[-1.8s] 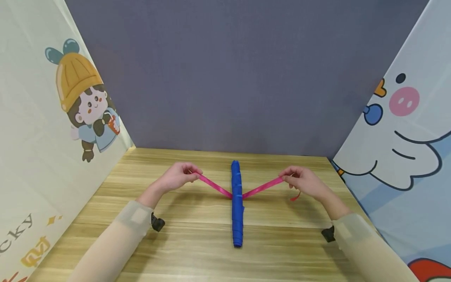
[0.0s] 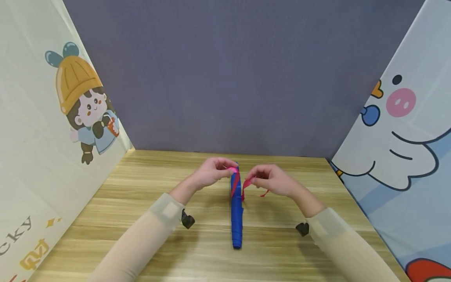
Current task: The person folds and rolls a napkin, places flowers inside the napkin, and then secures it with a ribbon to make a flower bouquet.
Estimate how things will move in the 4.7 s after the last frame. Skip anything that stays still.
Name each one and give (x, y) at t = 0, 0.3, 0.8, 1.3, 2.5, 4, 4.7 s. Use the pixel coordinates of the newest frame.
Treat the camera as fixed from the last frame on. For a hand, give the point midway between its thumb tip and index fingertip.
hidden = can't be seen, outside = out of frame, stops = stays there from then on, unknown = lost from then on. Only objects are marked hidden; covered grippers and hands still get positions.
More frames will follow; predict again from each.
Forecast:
left hand: (238, 170) (239, 171) (241, 172) (240, 175) (243, 179) (234, 173) (221, 170)
right hand: (251, 182) (249, 183) (247, 183) (246, 182) (244, 175) (249, 179) (255, 177)

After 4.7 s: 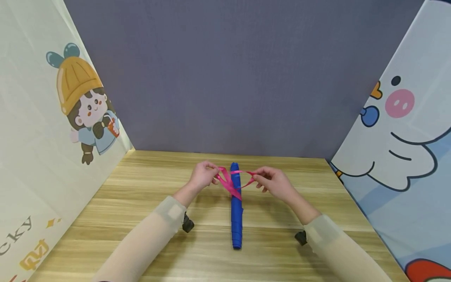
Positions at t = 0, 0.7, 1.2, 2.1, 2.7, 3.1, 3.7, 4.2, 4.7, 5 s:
left hand: (221, 171) (228, 176) (234, 179) (238, 196) (237, 196) (239, 190) (238, 194) (241, 199) (236, 200) (232, 201)

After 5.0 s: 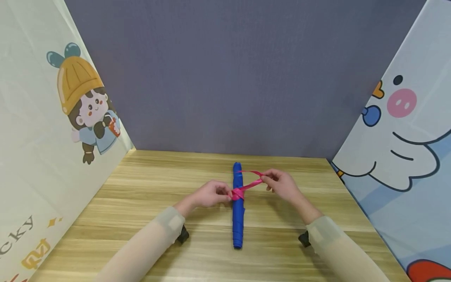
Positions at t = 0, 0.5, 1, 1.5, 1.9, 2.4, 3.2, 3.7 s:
left hand: (232, 200) (230, 196) (221, 194) (213, 191) (207, 191) (204, 199) (201, 201) (201, 201)
right hand: (264, 178) (264, 180) (266, 183) (270, 188) (272, 192) (272, 196) stops

